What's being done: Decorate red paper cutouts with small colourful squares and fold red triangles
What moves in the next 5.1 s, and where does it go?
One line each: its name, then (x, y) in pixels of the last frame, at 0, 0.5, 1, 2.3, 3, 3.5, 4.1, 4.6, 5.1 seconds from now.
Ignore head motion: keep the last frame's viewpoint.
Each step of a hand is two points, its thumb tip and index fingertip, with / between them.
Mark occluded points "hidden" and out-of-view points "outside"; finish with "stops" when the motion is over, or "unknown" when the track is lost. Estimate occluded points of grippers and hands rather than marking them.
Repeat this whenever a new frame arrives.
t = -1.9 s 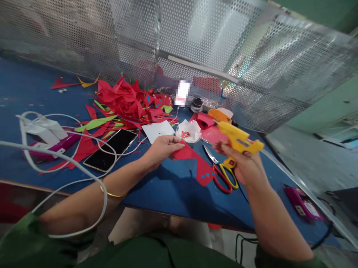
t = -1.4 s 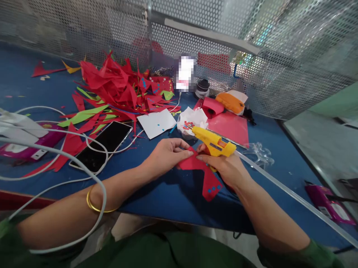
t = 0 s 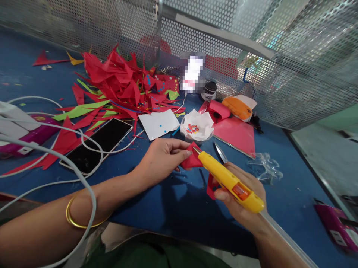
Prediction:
right hand: (214, 194)/(216, 188) (212, 190)/(219, 190) (211, 189)/(218, 190) (211, 188)/(221, 191) (211, 187)/(221, 190) (213, 187)/(222, 190) (212, 187)/(222, 191) (211, 189)/(220, 191) (213, 186)/(223, 191)

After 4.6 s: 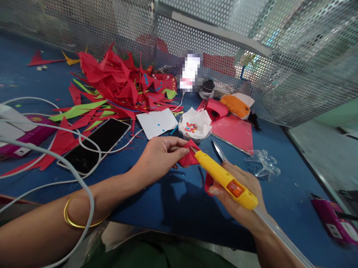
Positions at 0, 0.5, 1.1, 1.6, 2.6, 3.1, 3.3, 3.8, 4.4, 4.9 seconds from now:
red paper cutout with blue squares: (193, 157) (195, 157) (203, 159) (203, 154) (200, 161) stops
yellow hot glue gun: (225, 179) (227, 177) (252, 162) (281, 149) (272, 152) stops
left hand: (192, 150)/(194, 149) (192, 150)/(194, 149) (190, 146)/(191, 146) (187, 142)/(184, 143) (186, 147)/(188, 148) stops
right hand: (208, 186)/(218, 188) (210, 183)/(221, 188) (235, 163)/(234, 170) (267, 158)/(273, 154) (214, 124)/(207, 126) (190, 126)/(188, 128) (189, 126)/(188, 129) (191, 125)/(189, 128) (190, 128)/(186, 130) (192, 127)/(189, 128)

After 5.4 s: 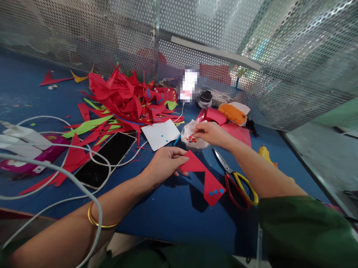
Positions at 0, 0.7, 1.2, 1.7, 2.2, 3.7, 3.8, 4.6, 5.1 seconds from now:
red paper cutout with blue squares: (205, 171) (204, 171) (203, 170) (206, 167) (202, 165) (197, 168) (197, 168) (203, 168) (200, 169)
small blue square: hidden hidden (198, 127) (206, 137) hidden hidden hidden hidden hidden
left hand: (189, 158)/(193, 158) (189, 158)/(193, 158) (188, 158)/(192, 158) (189, 156)/(195, 156) (193, 159)/(198, 157) (197, 164)/(197, 164) (196, 163)/(197, 164) stops
right hand: (195, 136)/(195, 137) (194, 127)/(198, 132) (196, 127)/(197, 127) (206, 138)/(207, 136) (211, 161)/(208, 161) (202, 162)/(198, 164) (201, 162)/(196, 164) (206, 160)/(205, 161) (205, 162)/(204, 166)

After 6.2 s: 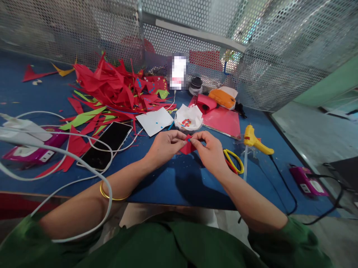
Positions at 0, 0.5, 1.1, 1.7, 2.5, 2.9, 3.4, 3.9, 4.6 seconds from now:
red paper cutout with blue squares: (189, 148) (189, 150) (198, 150) (195, 150) (195, 149) (196, 148) (195, 144) (199, 138) (199, 140)
small blue square: (189, 140) (188, 139) (189, 141) (187, 140) (185, 140) (186, 137) (188, 134) (181, 127) (182, 128)
left hand: (187, 143)/(189, 141) (189, 143)/(189, 144) (189, 141)/(190, 144) (189, 139)/(187, 146) (187, 131)/(182, 146) (189, 134)/(184, 145) (189, 131)/(188, 141) (186, 132)/(181, 136) (186, 134)/(181, 137)
right hand: (192, 139)/(193, 143) (193, 140)/(193, 143) (197, 141)/(196, 137) (194, 141)/(193, 136) (194, 141)/(193, 136) (195, 140)/(195, 136) (196, 139)/(195, 134) (240, 131)/(239, 132) (225, 124)/(222, 126)

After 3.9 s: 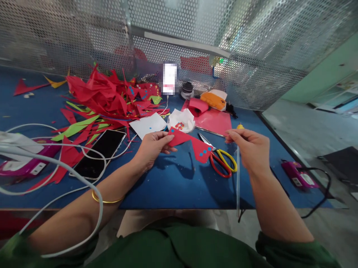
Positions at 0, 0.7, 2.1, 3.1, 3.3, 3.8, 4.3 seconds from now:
red paper cutout with blue squares: (191, 141) (191, 142) (191, 144) (190, 143) (189, 142) (183, 140) (186, 139)
yellow hot glue gun: (241, 129) (241, 129) (241, 129) (267, 122) (263, 120) (212, 151) (204, 156)
left hand: (177, 136)/(173, 139) (178, 137)/(174, 140) (179, 138)/(175, 142) (177, 139)/(174, 141) (175, 138)/(173, 141) (178, 141)/(178, 141) (179, 143)/(180, 142)
right hand: (229, 131)/(228, 132) (214, 125)/(212, 128) (221, 126)/(215, 124) (257, 131)/(257, 128) (251, 126)/(250, 122) (202, 157)/(199, 155) (196, 160)/(197, 159)

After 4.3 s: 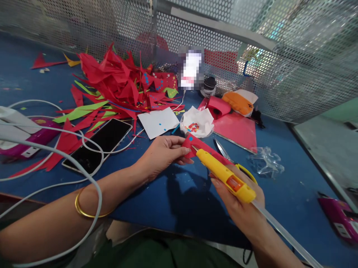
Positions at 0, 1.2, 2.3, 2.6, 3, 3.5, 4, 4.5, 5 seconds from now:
red paper cutout with blue squares: (202, 147) (203, 147) (203, 147) (203, 147) (203, 147) (203, 147) (202, 147) (208, 153) (209, 156)
yellow hot glue gun: (225, 175) (223, 174) (223, 174) (223, 174) (224, 174) (222, 175) (224, 174) (249, 162) (261, 156)
right hand: (213, 178)/(213, 175) (210, 178)/(212, 172) (212, 176)/(217, 179) (212, 177)/(217, 178) (213, 176)/(216, 177) (210, 178)/(218, 182) (214, 176)/(219, 179) (236, 167)/(228, 173) unknown

